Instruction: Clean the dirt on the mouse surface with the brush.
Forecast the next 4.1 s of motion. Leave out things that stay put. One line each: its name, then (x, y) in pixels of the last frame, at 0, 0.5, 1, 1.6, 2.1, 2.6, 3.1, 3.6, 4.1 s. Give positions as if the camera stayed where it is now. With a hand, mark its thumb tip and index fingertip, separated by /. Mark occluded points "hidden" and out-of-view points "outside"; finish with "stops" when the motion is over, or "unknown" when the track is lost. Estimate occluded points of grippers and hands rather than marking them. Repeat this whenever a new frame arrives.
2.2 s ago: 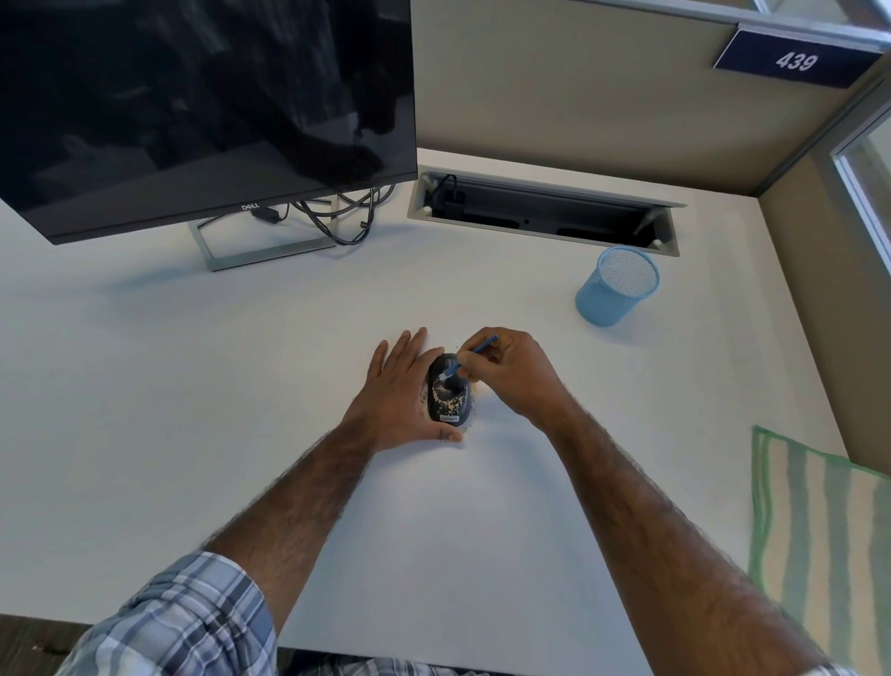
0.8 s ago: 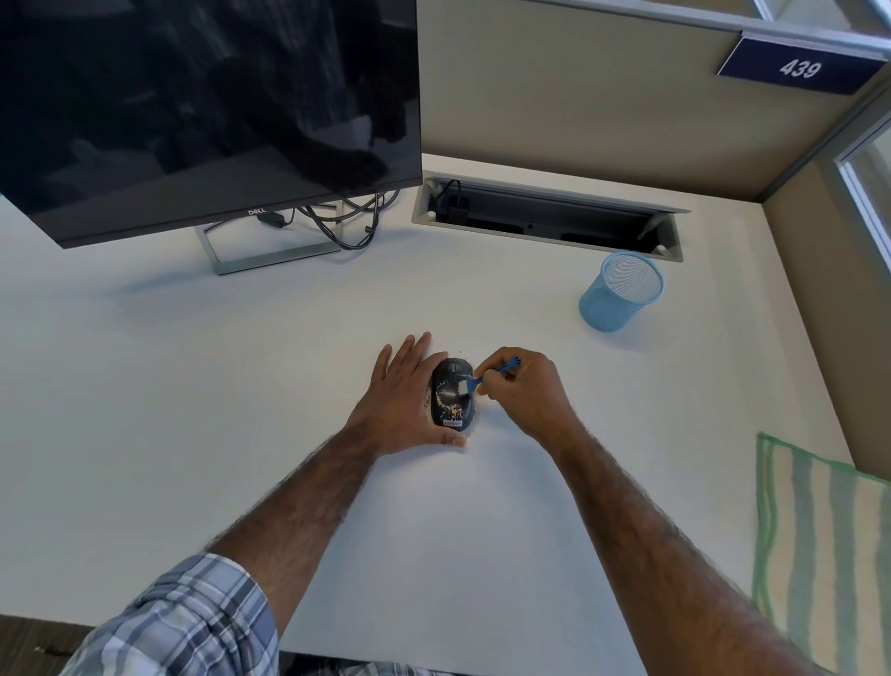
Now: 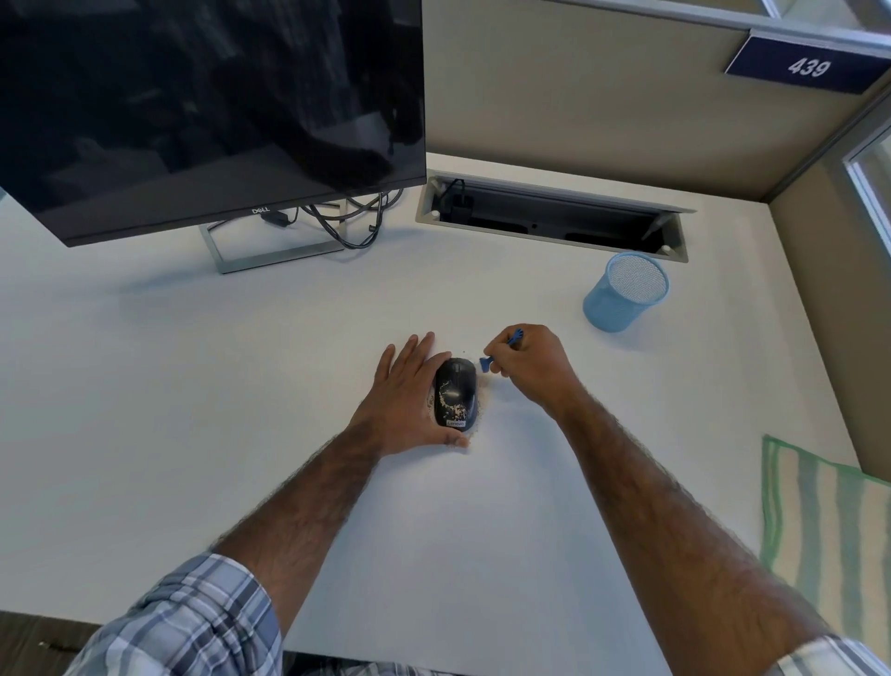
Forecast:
small blue brush: (498, 353) (497, 340) (485, 337) (478, 337) (456, 341) (453, 345) (462, 340) (459, 360) (458, 362)
right hand: (497, 351)/(488, 358) (497, 341)/(491, 342) (487, 338)/(481, 339) (479, 340)/(468, 339) (457, 343)/(449, 345) (456, 343)/(445, 345) (461, 333)/(463, 340) (454, 357)/(458, 366) (458, 359)/(461, 370)

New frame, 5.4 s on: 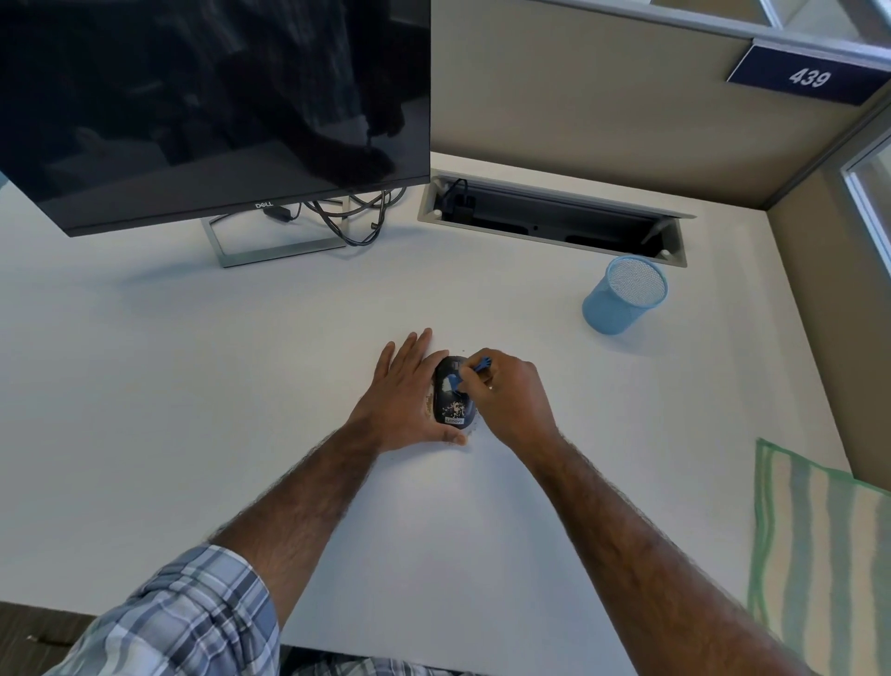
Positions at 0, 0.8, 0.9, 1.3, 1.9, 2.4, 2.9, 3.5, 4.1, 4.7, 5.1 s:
small blue brush: (469, 374) (473, 383) (471, 391) (474, 392) (471, 391) (467, 397) (477, 381) (479, 382) (485, 386) (478, 387) (482, 366)
right hand: (465, 370)/(463, 378) (478, 389)/(465, 387) (477, 393)/(466, 391) (476, 401)/(468, 393) (473, 397)/(467, 393) (468, 402)/(468, 400) (481, 387)/(475, 385) (484, 387)/(476, 386) (487, 392)/(480, 390) (476, 393)/(473, 393) (485, 369)/(475, 369)

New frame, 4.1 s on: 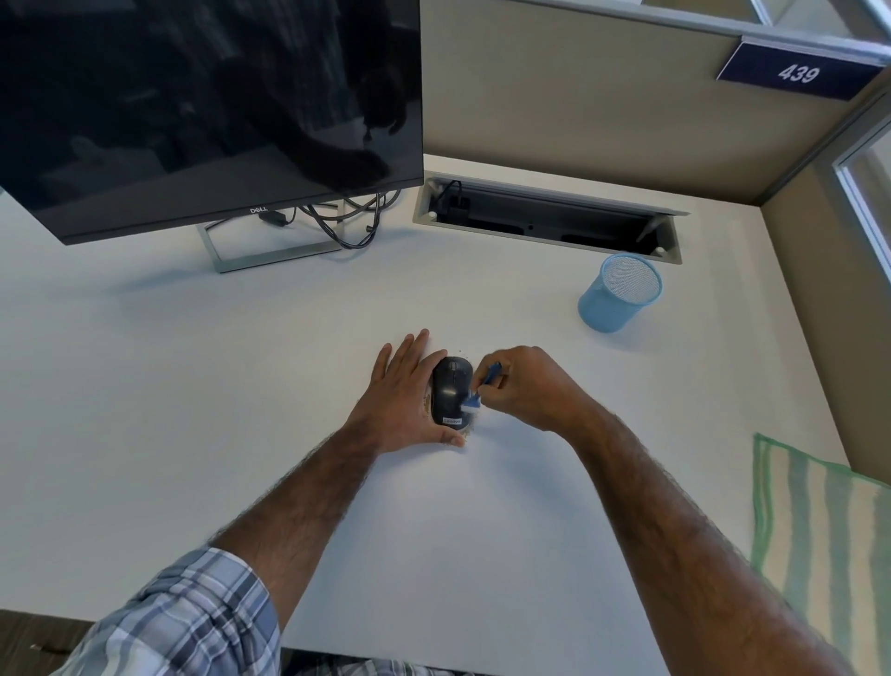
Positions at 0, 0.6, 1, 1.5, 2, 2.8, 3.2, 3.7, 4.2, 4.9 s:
small blue brush: (482, 386) (474, 387) (478, 366) (483, 351) (488, 353) (468, 346) (446, 357) (461, 344) (467, 335) (476, 341)
right hand: (483, 392)/(476, 390) (473, 393)/(470, 393) (481, 369)/(471, 369) (481, 353)/(473, 352) (488, 355)/(477, 355) (471, 347)/(461, 350) (451, 357)/(443, 359) (461, 343)/(454, 344) (467, 335)/(457, 337) (475, 340)/(469, 340)

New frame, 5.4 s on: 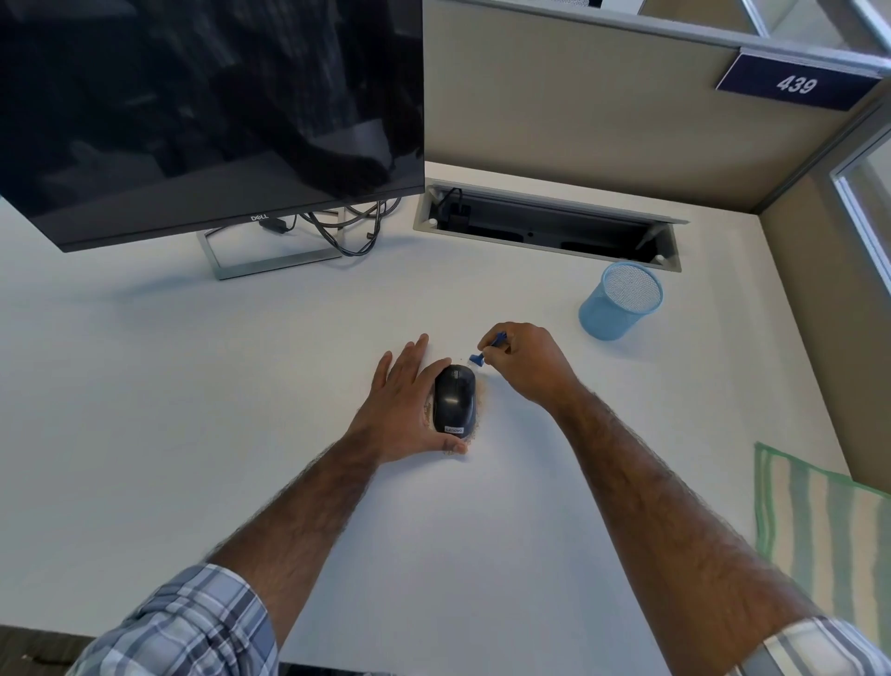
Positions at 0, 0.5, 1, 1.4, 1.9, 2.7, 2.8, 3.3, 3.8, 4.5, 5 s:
small blue brush: (487, 350) (482, 359) (495, 359) (487, 382) (478, 383) (477, 417) (476, 421) (487, 415) (477, 400) (484, 376) (476, 368)
right hand: (487, 350)/(481, 350) (485, 358)/(478, 359) (495, 360)/(487, 359) (489, 385)/(479, 384) (479, 388)/(470, 383) (478, 423)/(466, 419) (477, 425)/(466, 423) (486, 413)/(481, 416) (479, 400)/(474, 403) (488, 372)/(479, 371) (478, 366)/(468, 369)

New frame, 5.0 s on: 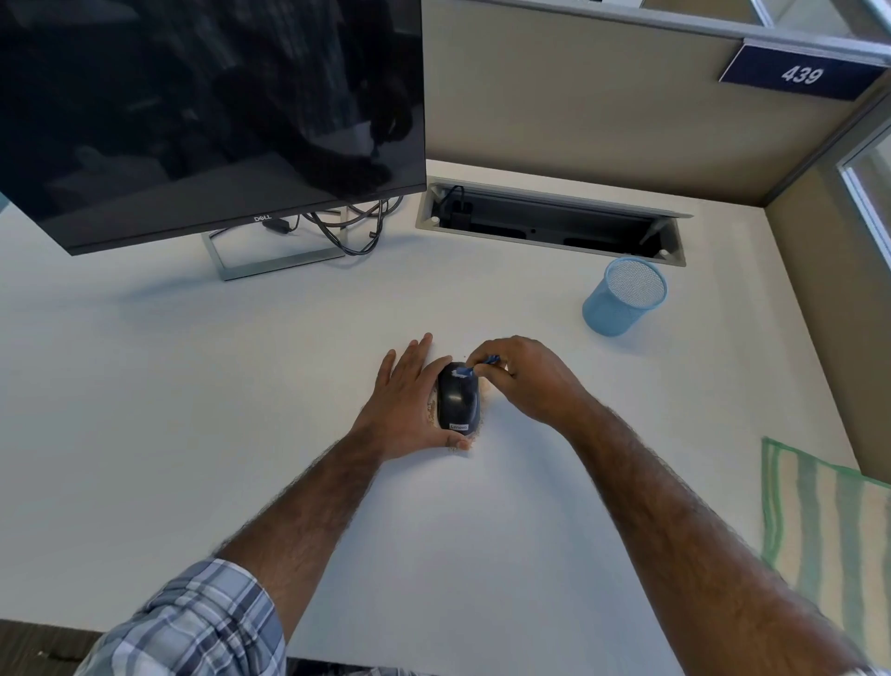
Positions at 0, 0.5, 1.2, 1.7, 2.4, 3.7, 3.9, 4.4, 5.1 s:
small blue brush: (479, 365) (486, 356) (480, 354) (481, 351) (484, 344) (489, 363) (486, 350) (487, 359) (470, 386)
right hand: (481, 363)/(471, 366) (483, 353)/(475, 356) (479, 349)/(472, 352) (478, 350)/(469, 351) (483, 342)/(476, 346) (486, 357)/(482, 362) (485, 346)/(479, 350) (487, 358)/(478, 362) (469, 377)/(469, 384)

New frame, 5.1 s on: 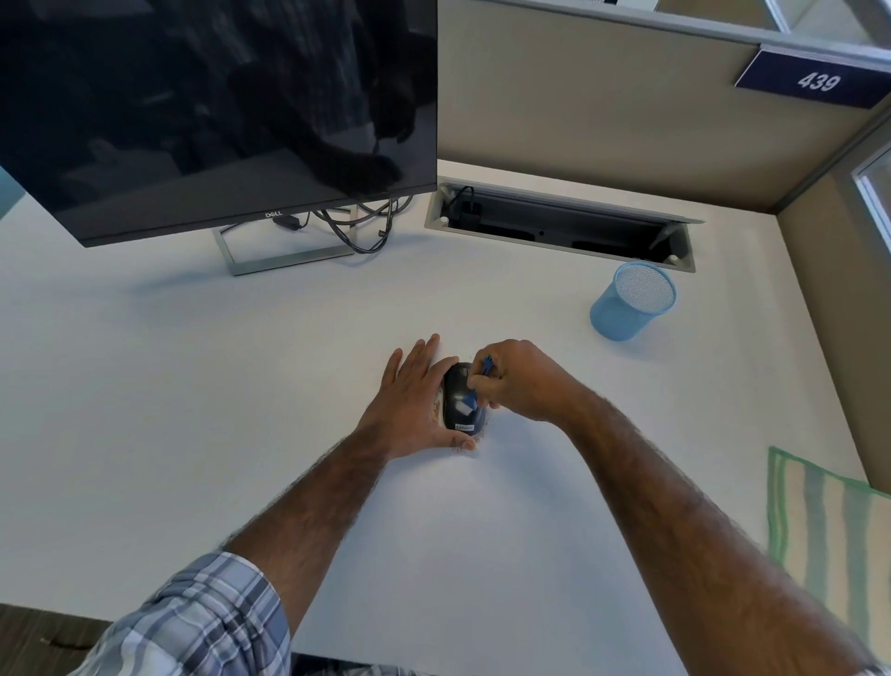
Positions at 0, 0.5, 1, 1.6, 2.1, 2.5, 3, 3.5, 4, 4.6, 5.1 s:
small blue brush: (476, 387) (463, 380) (483, 399) (503, 409) (507, 359) (517, 395) (507, 414) (490, 412) (479, 439) (494, 441) (511, 407)
left hand: (478, 443)/(453, 357) (478, 442)/(453, 352) (477, 445)/(452, 354) (477, 444)/(457, 354) (478, 445)/(459, 355) (476, 446)/(459, 355) (476, 447)/(458, 355) (443, 386)/(456, 353) (445, 387)/(457, 355) (447, 386)/(457, 355) (479, 444)/(451, 352)
right hand: (475, 378)/(475, 385) (462, 375)/(461, 381) (480, 389)/(478, 393) (503, 402)/(498, 408) (511, 364)/(501, 361) (521, 400)/(511, 397) (508, 415)/(497, 414) (488, 413)/(478, 410) (480, 447)/(473, 437) (497, 445)/(491, 439) (512, 410)/(503, 404)

